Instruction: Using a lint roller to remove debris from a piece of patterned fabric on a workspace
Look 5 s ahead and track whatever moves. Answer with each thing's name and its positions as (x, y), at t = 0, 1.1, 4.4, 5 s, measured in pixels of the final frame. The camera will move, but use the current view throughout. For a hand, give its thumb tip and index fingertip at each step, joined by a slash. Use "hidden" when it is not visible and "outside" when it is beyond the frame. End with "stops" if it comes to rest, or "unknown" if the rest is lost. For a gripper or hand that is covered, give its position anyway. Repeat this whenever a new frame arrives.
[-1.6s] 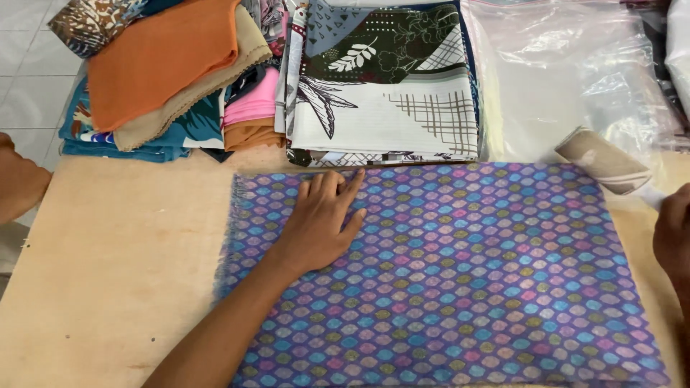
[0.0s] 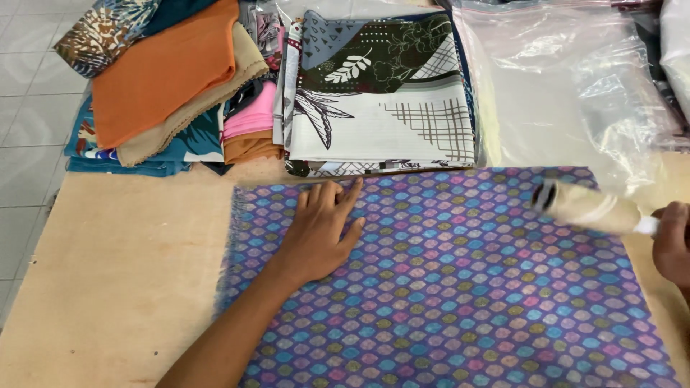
lint roller with white handle: (604, 211) (615, 168) hidden (587, 214)
left hand: (364, 219)/(361, 176) (362, 220)/(361, 178) (363, 220)/(361, 180) (372, 212)/(374, 167)
right hand: (680, 202)/(655, 218) (680, 190)/(676, 225) unknown

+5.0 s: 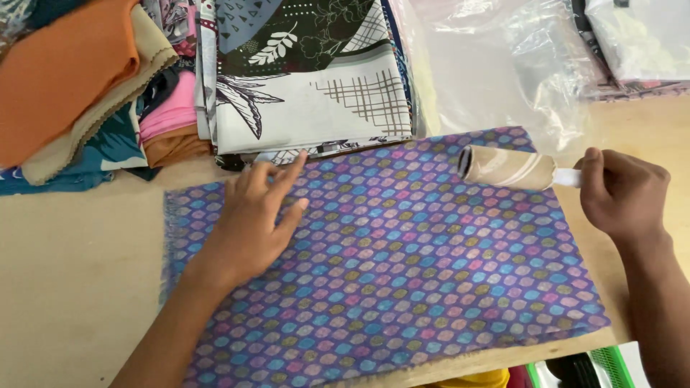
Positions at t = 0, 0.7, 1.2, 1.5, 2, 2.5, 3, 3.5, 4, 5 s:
lint roller with white handle: (524, 171) (450, 237) (460, 259) (509, 293) (543, 336) (566, 288) (551, 247) (554, 266) (583, 306) (576, 336)
left hand: (308, 200)/(305, 152) (398, 174)/(411, 158) (398, 174)/(411, 157) (408, 170)/(422, 153) (469, 165)/(487, 152) (467, 164)/(485, 151) (465, 163)/(483, 151) (467, 163)/(484, 150) (467, 162)/(487, 149) (464, 162)/(482, 144)
right hand: (596, 147)/(581, 174) (504, 214)/(525, 242) (514, 256)/(526, 276) (554, 253)/(571, 285) (556, 266)/(591, 292) (609, 243)/(636, 283) (616, 223)/(622, 255) (612, 234)/(627, 268) (630, 245)/(661, 278) (619, 268)/(637, 308)

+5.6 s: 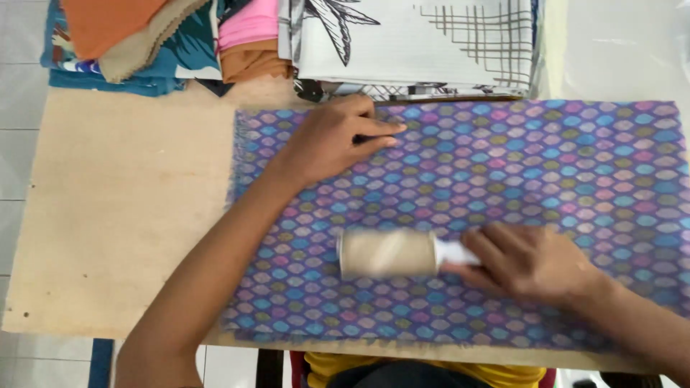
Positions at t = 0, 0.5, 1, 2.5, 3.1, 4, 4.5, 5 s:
lint roller with white handle: (408, 252) (346, 334) (317, 242) (309, 280) (423, 103) (245, 184) (309, 195) (310, 188)
left hand: (391, 140)/(403, 122) (385, 138)/(400, 121) (384, 136)/(398, 122) (379, 117)/(390, 98) (346, 188)/(360, 154) (237, 237)/(217, 240) (290, 242)/(261, 247) (302, 224)/(278, 221)
right hand: (450, 273)/(469, 244) (397, 323)/(398, 294) (365, 270)/(376, 243) (368, 297)/(376, 269) (440, 203)/(418, 170) (673, 117)/outside (597, 138)/(591, 126) (586, 135)/(592, 126)

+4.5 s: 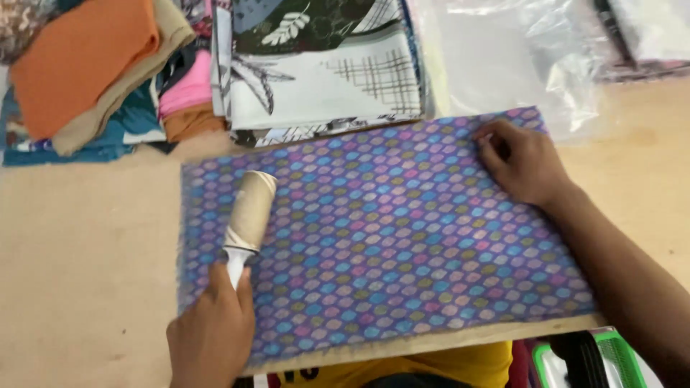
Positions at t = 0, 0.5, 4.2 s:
lint roller with white handle: (247, 228) (253, 213) (307, 68)
purple patterned fabric: (383, 232) (383, 232) (396, 279)
left hand: (241, 276)/(214, 286) (247, 257)/(225, 258) (166, 213)/(165, 210)
right hand: (481, 143)/(476, 135) (478, 142)/(481, 135) (570, 141)/(562, 136)

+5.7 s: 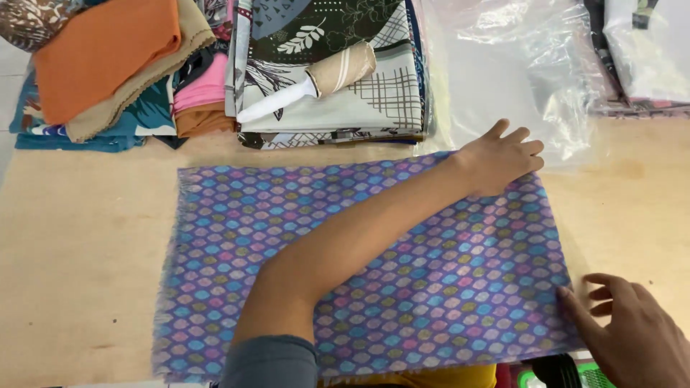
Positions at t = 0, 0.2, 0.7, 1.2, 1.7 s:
purple patterned fabric: (367, 264) (368, 263) (402, 259) (391, 255) (334, 246)
left hand: (501, 169)/(527, 169) (504, 169)/(541, 159) (568, 121)/(586, 122) (511, 94)/(508, 118) (283, 132)/(278, 146)
right hand: (560, 289)/(588, 281) (540, 295)/(576, 284) (602, 291)/(605, 294) (572, 335)/(566, 290) (289, 356)/(261, 323)

